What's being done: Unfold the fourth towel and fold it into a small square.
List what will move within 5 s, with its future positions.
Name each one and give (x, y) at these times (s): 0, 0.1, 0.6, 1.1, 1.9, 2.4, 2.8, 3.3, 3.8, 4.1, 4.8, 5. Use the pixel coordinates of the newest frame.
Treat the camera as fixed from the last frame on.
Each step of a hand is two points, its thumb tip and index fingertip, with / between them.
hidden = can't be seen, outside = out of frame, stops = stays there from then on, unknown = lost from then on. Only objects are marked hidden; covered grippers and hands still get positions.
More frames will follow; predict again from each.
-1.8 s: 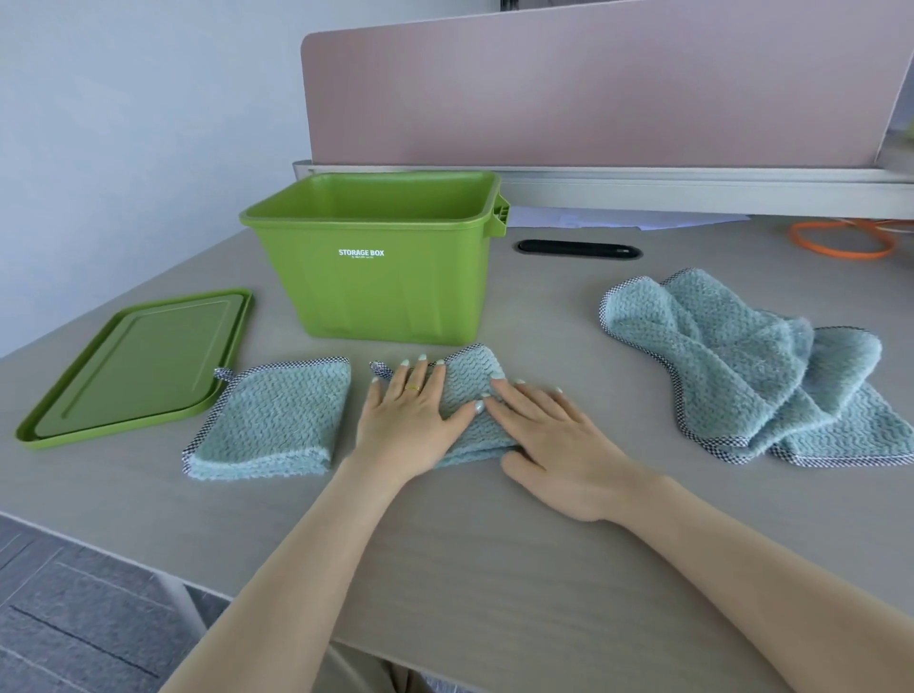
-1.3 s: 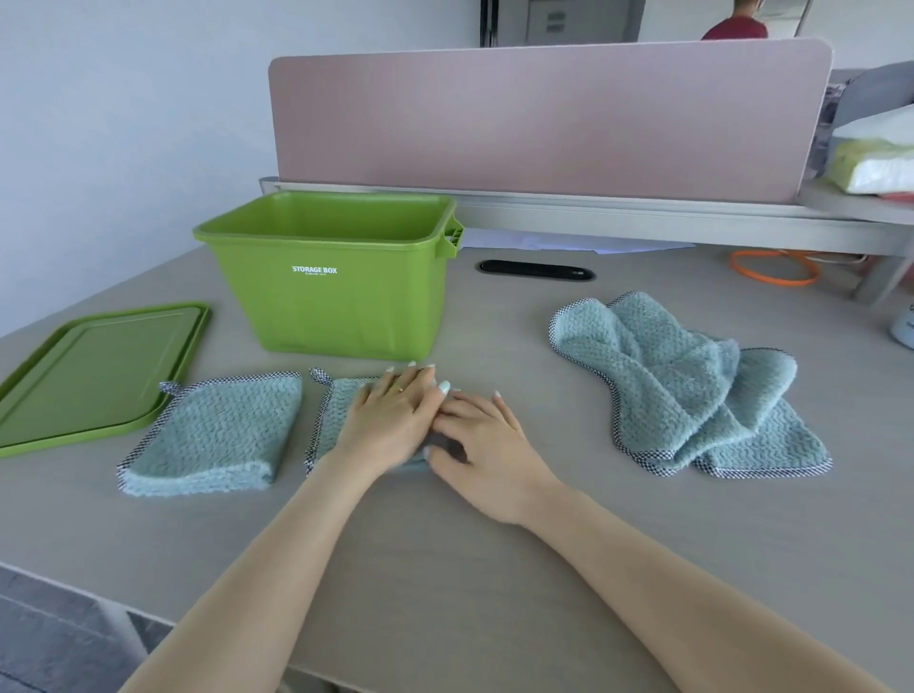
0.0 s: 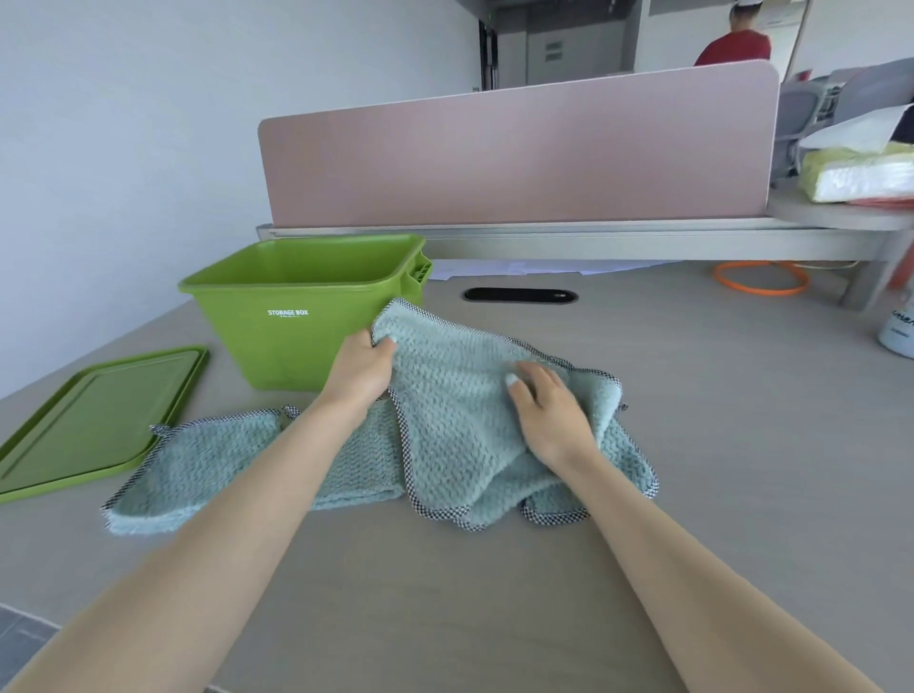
light teal towel with checkered trim: (460, 407) (463, 412) (438, 398) (339, 357) (495, 432) (489, 464) (485, 474) (483, 466) (468, 468) (453, 446) (467, 413) (485, 416)
light teal towel with checkered trim: (588, 400) (600, 402) (645, 407) (640, 417) stops
light teal towel with checkered trim: (621, 469) (630, 467) (764, 484) (752, 496) (700, 551) stops
left hand: (391, 333)/(401, 346) (389, 329)/(395, 321) (350, 317)/(368, 316) (309, 171)/(340, 198) (382, 464)/(388, 459) (374, 422)/(375, 429) (391, 432)/(382, 430) (397, 402)/(368, 419) (379, 410)/(348, 416) (344, 379)/(325, 394) (323, 376)/(298, 377) (336, 384)/(313, 377)
right hand: (507, 374)/(511, 359) (522, 368)/(528, 349) (639, 389)/(656, 341) (362, 285)/(356, 277) (606, 443)/(586, 434) (577, 419)/(630, 425) (542, 423)/(532, 404) (555, 433)/(573, 412) (542, 444)/(573, 434) (546, 402)/(572, 409) (566, 354)/(587, 352) (609, 356)/(620, 350)

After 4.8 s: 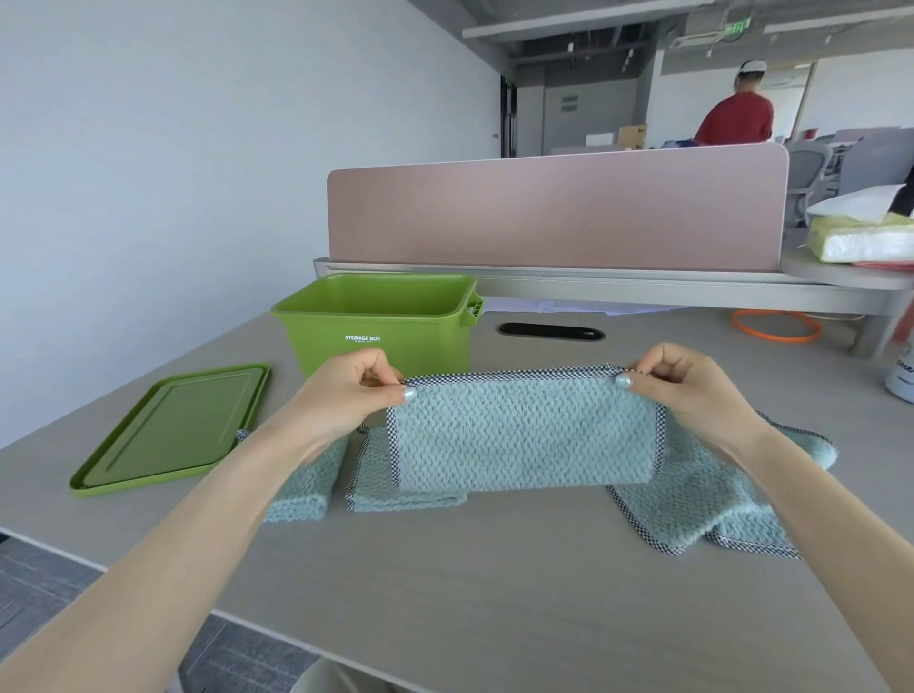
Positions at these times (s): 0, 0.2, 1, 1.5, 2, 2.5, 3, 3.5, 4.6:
light teal towel with checkered trim: (526, 430) (543, 433) (602, 454) (608, 451) (605, 449) (568, 449) (556, 438) stops
left hand: (410, 392)/(395, 391) (423, 399)/(410, 392) (504, 407)/(520, 383) (618, 463)/(568, 415) (580, 467)/(544, 415) (513, 385)/(515, 381) (509, 411)/(514, 409) (508, 415)/(500, 414) (507, 415)/(512, 416)
right hand: (620, 382)/(632, 382) (658, 384)/(662, 381) (669, 393)/(675, 398) (669, 421)/(677, 380) (690, 453)/(674, 415) (596, 426)/(587, 394) (507, 471)/(512, 386) (524, 475)/(524, 467) (522, 466)/(519, 475)

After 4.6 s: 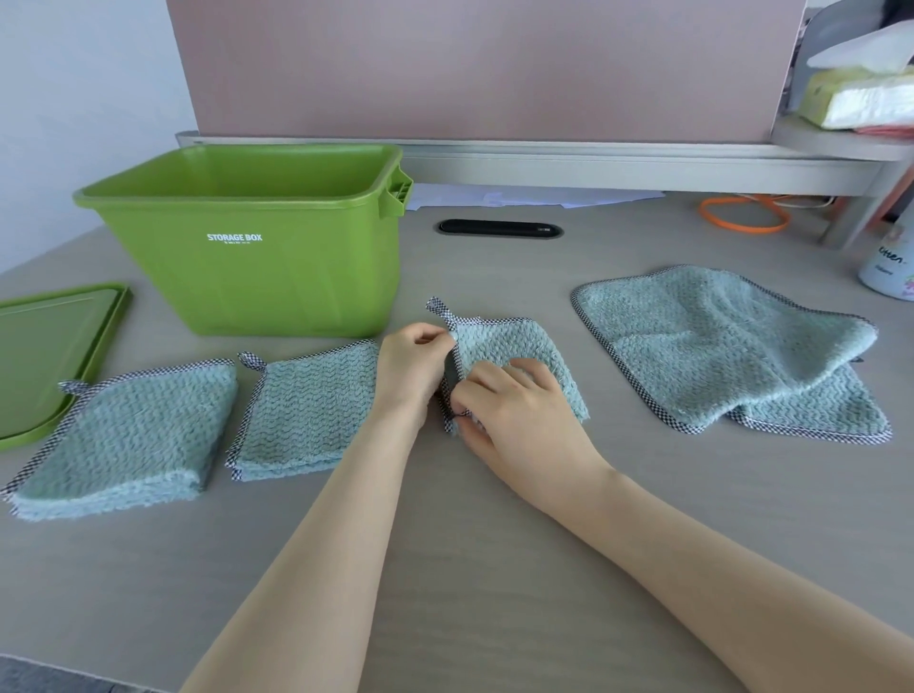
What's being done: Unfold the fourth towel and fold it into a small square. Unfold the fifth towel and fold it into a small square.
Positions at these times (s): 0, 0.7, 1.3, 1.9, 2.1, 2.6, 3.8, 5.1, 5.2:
light teal towel with checkered trim: (511, 364) (504, 363) (510, 357) (495, 353) (500, 320) (304, 329) (299, 410) (310, 404) (310, 404)
light teal towel with checkered trim: (710, 342) (710, 342) (710, 342) (710, 342) (710, 342) (710, 342) (710, 342) (581, 345) (595, 331)
left hand: (450, 336)/(457, 337) (424, 338)/(424, 321) (478, 341)/(461, 325) (483, 359)/(445, 322) (445, 317)/(425, 295) (303, 325)/(323, 327) (381, 393)/(338, 347) (491, 323)/(500, 318) (493, 298)/(498, 303)
right hand: (471, 404)/(468, 413) (475, 425)/(451, 412) (491, 433)/(447, 428) (529, 324)/(543, 340) (521, 283)/(513, 301) (377, 287)/(386, 289) (463, 384)/(472, 346) (717, 348)/(700, 324) (754, 341)/(731, 317)

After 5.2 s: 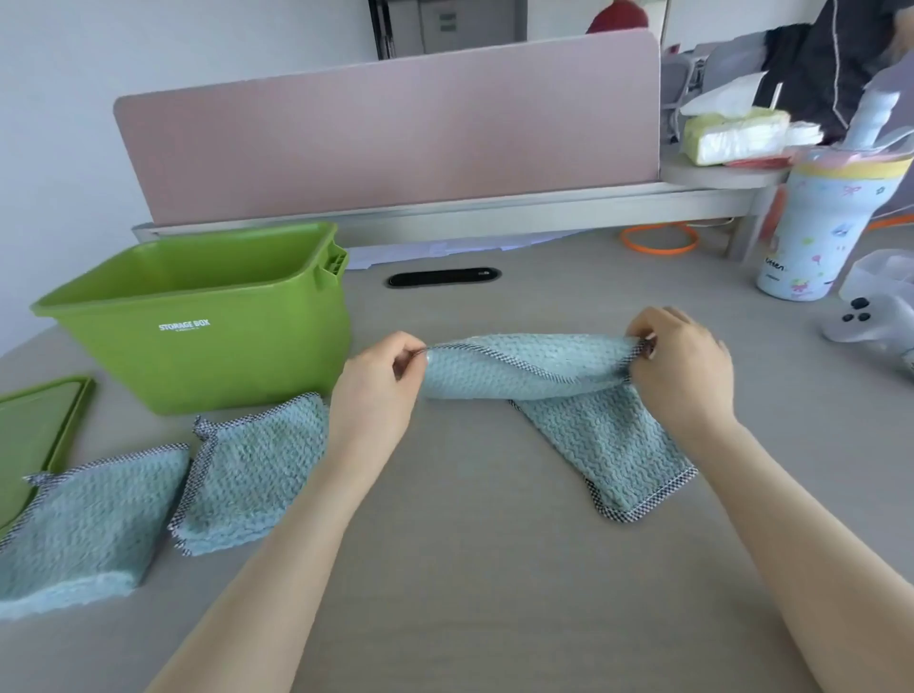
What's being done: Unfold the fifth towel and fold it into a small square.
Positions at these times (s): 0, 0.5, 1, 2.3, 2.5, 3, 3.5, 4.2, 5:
light teal towel with checkered trim: (528, 366) (504, 271) (466, 268) (475, 482) (486, 473) (536, 422) (495, 420) (495, 428) (505, 433)
left hand: (421, 352)/(426, 356) (412, 149)/(419, 171) (379, 167)/(368, 187) (397, 451)/(393, 445) (411, 436)/(405, 432) (449, 386)/(452, 384) (395, 368)/(399, 367) (393, 369)/(401, 364) (438, 394)/(434, 366)
right hand: (651, 361)/(630, 342) (592, 220)/(588, 197) (585, 193)/(585, 179) (546, 437)/(558, 437) (559, 421)/(561, 422) (621, 376)/(616, 366) (592, 367)/(602, 359) (587, 363)/(595, 344) (586, 377)/(562, 327)

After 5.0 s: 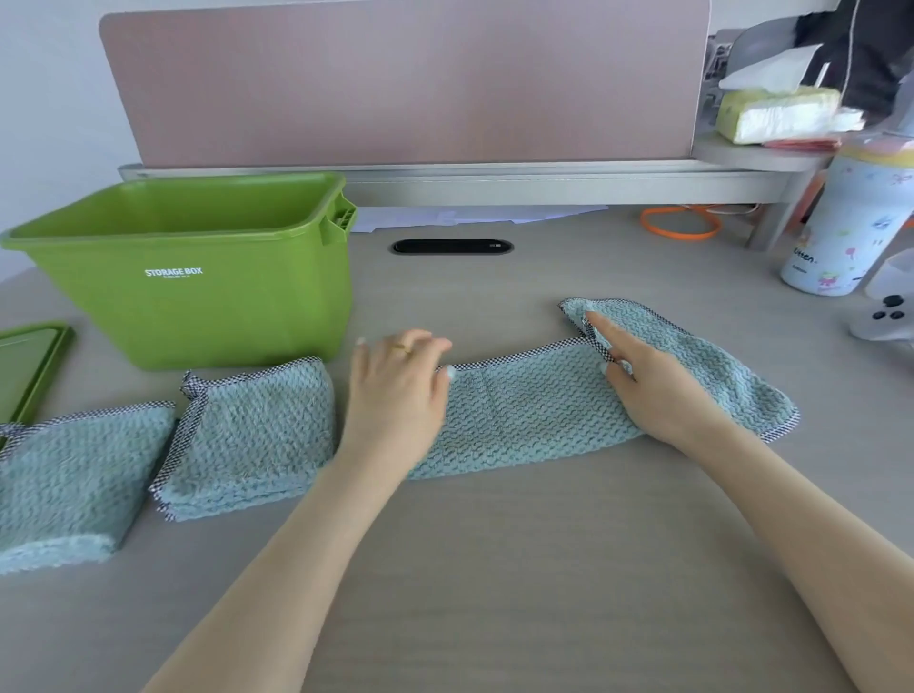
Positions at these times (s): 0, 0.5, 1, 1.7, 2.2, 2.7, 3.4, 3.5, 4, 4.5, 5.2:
light teal towel with checkered trim: (514, 410) (510, 409) (526, 409) (479, 410) (452, 418) (457, 410) (464, 403) (471, 406) (469, 398) (212, 339) (54, 477)
left hand: (449, 364)/(445, 334) (528, 444)/(489, 370) (493, 441)/(458, 365) (394, 333)/(421, 349) (411, 342)/(413, 357) (401, 359)/(391, 322) (476, 407)/(452, 360) (485, 422)/(448, 359) (469, 391)/(416, 332) (171, 357)/(196, 367) outside
right hand: (607, 357)/(585, 301) (587, 378)/(575, 338) (607, 379)/(589, 352) (473, 365)/(456, 315) (397, 422)/(382, 355) (475, 457)/(460, 402) (498, 425)/(468, 421) (524, 392)/(502, 392) (485, 356)/(485, 362) (194, 275)/(199, 284) (88, 474)/(122, 402)

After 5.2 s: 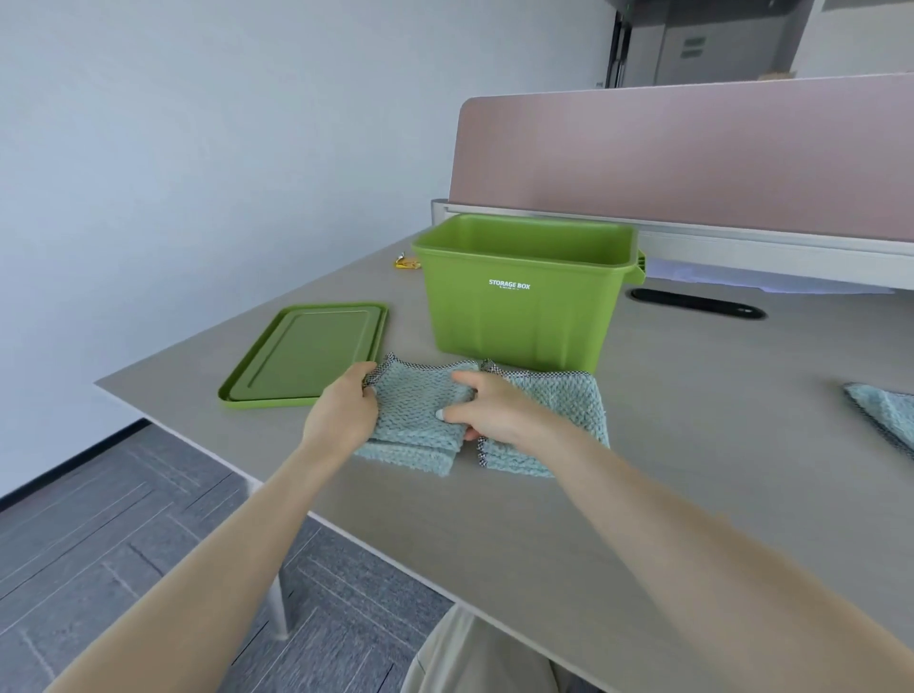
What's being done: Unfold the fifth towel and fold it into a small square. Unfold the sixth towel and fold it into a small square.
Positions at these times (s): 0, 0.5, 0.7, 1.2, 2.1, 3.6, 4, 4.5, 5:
light teal towel with checkered trim: (414, 407) (420, 404) (429, 405) (458, 395) stops
light teal towel with checkered trim: (888, 412) (888, 412) (888, 412) outside (875, 463) outside (864, 456) (848, 485) (855, 480)
left hand: (363, 385)/(372, 358) (383, 394)/(396, 351) (442, 430)/(423, 382) (483, 390)/(445, 348) (717, 421)/(705, 397) (693, 478)/(690, 472) (684, 381)/(678, 392) (675, 422)/(663, 414) (685, 437)/(696, 427)
right hand: (438, 411)/(450, 368) (442, 408)/(454, 355) (563, 392)/(555, 356) outside (912, 445)/(896, 408) outside (905, 419)/outside (889, 474)/outside (911, 446)/outside

